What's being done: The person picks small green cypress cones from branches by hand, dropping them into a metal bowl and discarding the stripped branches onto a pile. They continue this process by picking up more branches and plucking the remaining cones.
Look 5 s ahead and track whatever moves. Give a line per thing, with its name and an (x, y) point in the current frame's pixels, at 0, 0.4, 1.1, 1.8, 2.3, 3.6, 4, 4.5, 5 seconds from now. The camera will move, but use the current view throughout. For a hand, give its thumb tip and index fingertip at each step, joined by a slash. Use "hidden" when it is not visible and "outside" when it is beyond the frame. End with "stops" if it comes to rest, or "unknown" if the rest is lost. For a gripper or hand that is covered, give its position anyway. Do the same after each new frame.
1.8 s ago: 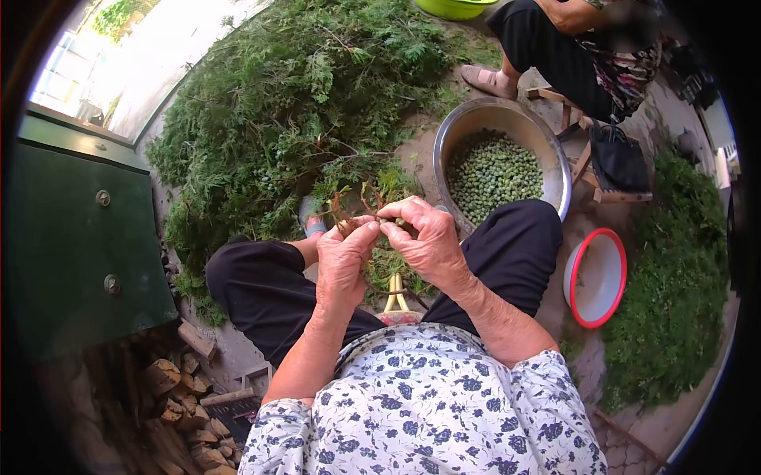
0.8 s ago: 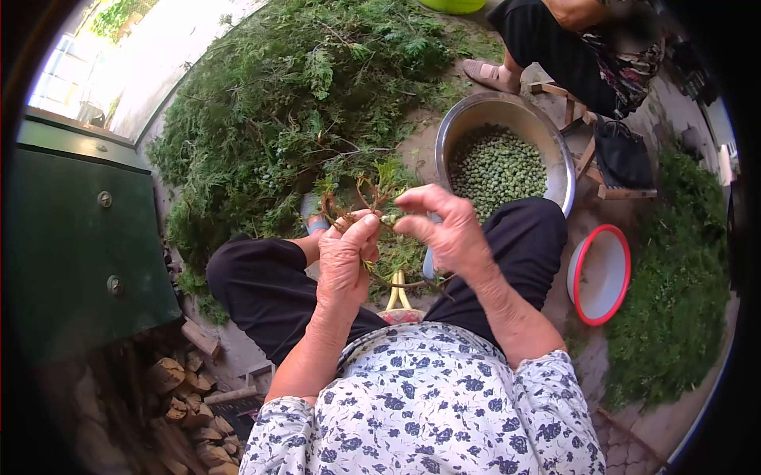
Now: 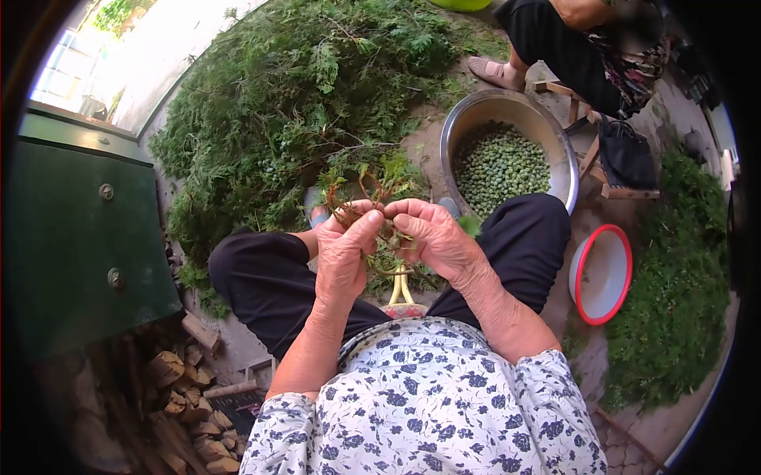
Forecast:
sparse cypress twig with brown stems: (363, 199) (364, 206) (352, 193) (303, 191) (290, 201) hidden hidden hidden hidden
leafy cypress branch with cones: hidden hidden hidden hidden hidden (376, 174) (376, 174) (376, 174) (358, 178)
left hand: (375, 214)/(371, 209) (388, 219)/(383, 216) (364, 206)/(359, 208) (315, 201)/(315, 205) (280, 205)/(294, 203) (230, 114)/(236, 111) (221, 118)/(227, 115) (234, 113)/(245, 107) (256, 108)/(263, 105)
right hand: (399, 213)/(386, 213) (399, 219)/(388, 215) (401, 233)/(392, 223) (430, 219)/(429, 215) (547, 150)/(549, 138) (355, 30)/(358, 26) (374, 108)/(373, 109) (430, 181)/(440, 169) (405, 181)/(409, 183)

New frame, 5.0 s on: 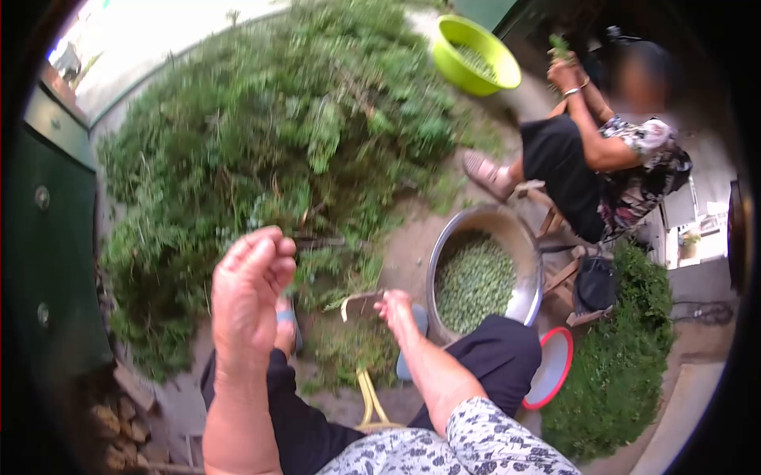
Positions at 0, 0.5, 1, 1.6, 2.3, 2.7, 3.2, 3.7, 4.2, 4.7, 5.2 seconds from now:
leafy cypress branch with cones: (339, 287) (339, 272) (399, 270) (455, 423) (404, 450) (410, 444) (413, 440) (419, 436) (431, 438) (429, 443) (436, 440)
left hand: (265, 242)/(272, 232) (274, 256)/(280, 248) (321, 318)/(323, 309) (404, 423)/(397, 388) (401, 426)/(385, 405) (405, 425)/(401, 409) (409, 429)/(397, 406) (408, 425)/(399, 406) (424, 421)/(420, 412) (421, 426)/(416, 415) (424, 430)/(415, 414)
right hand: (385, 292)/(386, 292) (380, 277)/(383, 282) (426, 294)/(430, 275) (466, 431)/(461, 389) (513, 387)/(516, 377) (410, 430)/(416, 415) (411, 431)/(415, 420) (424, 427)/(428, 420) (442, 405)/(439, 398) (464, 386)/(451, 384) (457, 382)/(456, 378)

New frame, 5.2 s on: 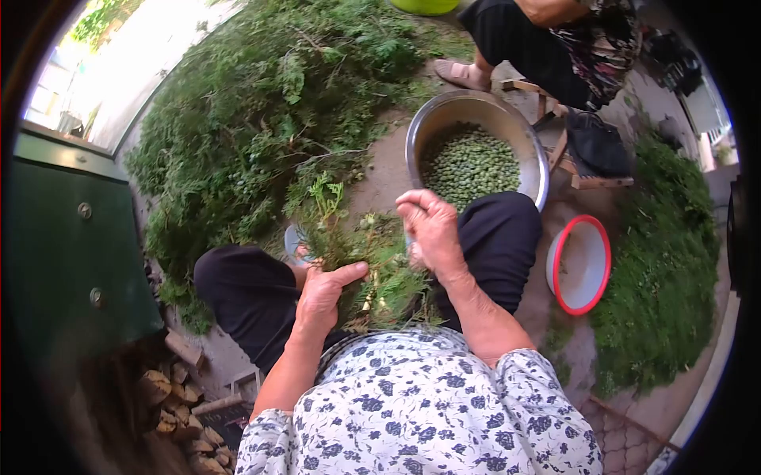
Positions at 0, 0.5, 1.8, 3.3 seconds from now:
leafy cypress branch with cones: (361, 255) (365, 253) (334, 249) (349, 252)
left hand: (366, 261)/(359, 247) (374, 262)/(374, 259) (346, 252)/(340, 241) (353, 269)/(359, 247)
right hand: (400, 211)/(398, 206) (432, 192)/(427, 185) (464, 170)/(461, 158) (494, 160)/(492, 151)

